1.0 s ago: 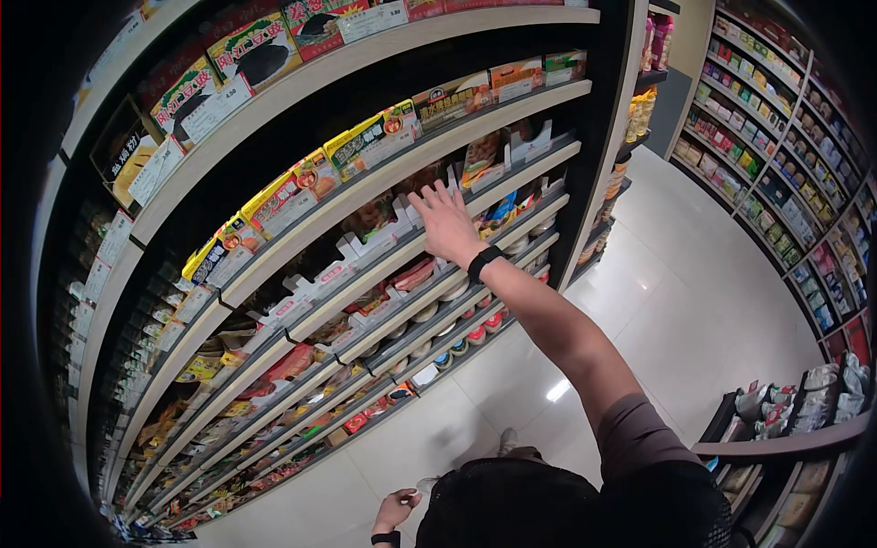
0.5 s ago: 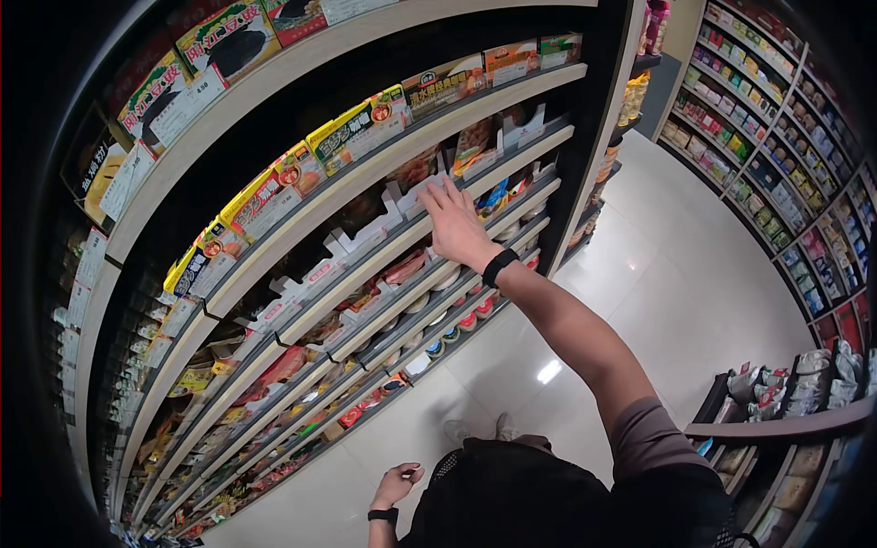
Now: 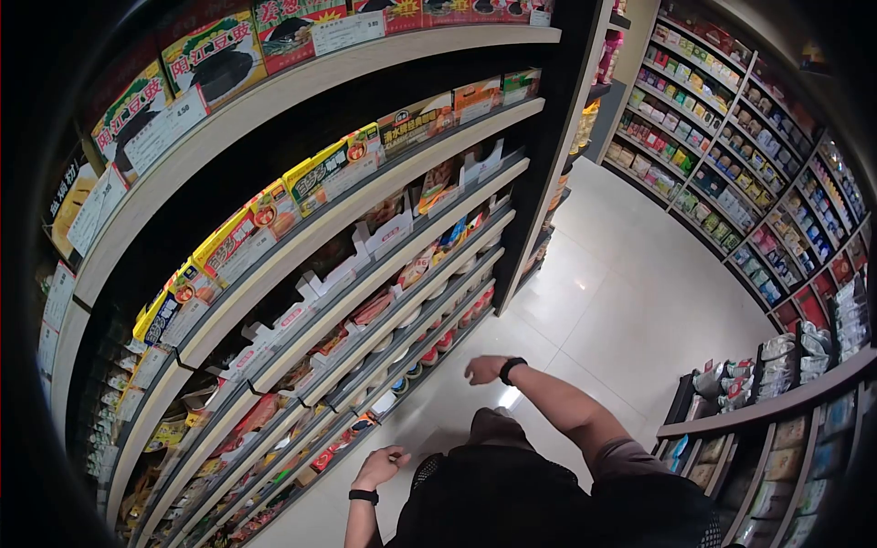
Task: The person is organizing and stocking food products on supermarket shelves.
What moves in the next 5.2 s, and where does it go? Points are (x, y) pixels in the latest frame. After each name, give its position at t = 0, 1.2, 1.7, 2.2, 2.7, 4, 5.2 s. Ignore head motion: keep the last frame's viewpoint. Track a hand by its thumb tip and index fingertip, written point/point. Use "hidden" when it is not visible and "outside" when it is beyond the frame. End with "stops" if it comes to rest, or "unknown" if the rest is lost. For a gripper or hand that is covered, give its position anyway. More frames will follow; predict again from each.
left hand: (407, 458)/(400, 450) (428, 188)/(419, 195) (426, 189)/(417, 201) (423, 188)/(414, 202) (423, 184)/(425, 205) (432, 190)/(419, 194) (433, 192)/(424, 193)
right hand: (473, 382)/(468, 376) (542, 321)/(537, 322) (490, 184)/(480, 174) (474, 178)/(465, 173) (509, 160)/(501, 147) (458, 165)/(458, 164) (455, 171)/(449, 168)

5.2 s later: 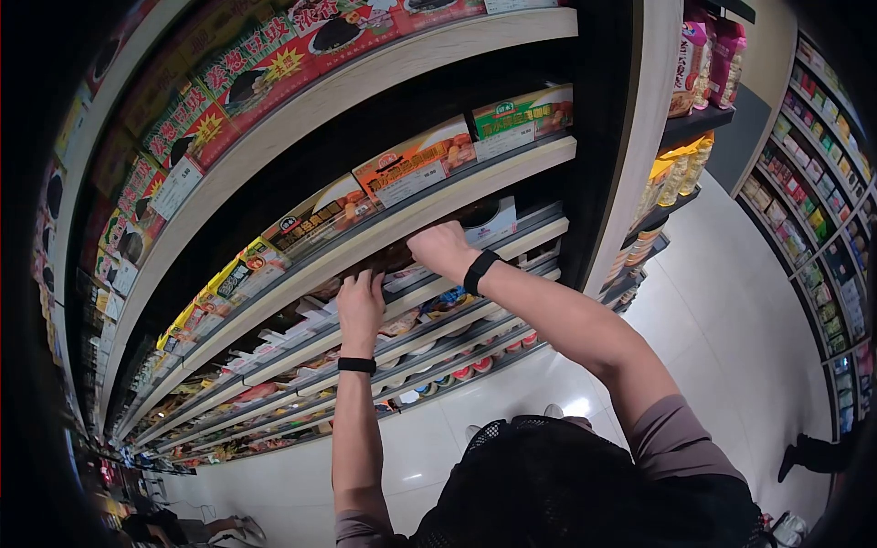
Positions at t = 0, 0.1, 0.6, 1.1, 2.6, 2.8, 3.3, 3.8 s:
left hand: (380, 275)/(370, 274) (381, 275)/(371, 274) (382, 274)/(372, 273) (394, 279)/(390, 266) (474, 182)/(447, 163) (472, 181)/(446, 163) (470, 182)/(448, 165) (491, 208)/(470, 196)
right hand: (418, 247)/(416, 240) (420, 249)/(423, 242) (415, 245)/(422, 239) (410, 247)/(425, 246) (519, 217)/(515, 207) (519, 215)/(514, 208) (520, 220)/(514, 205) (508, 213)/(518, 204)

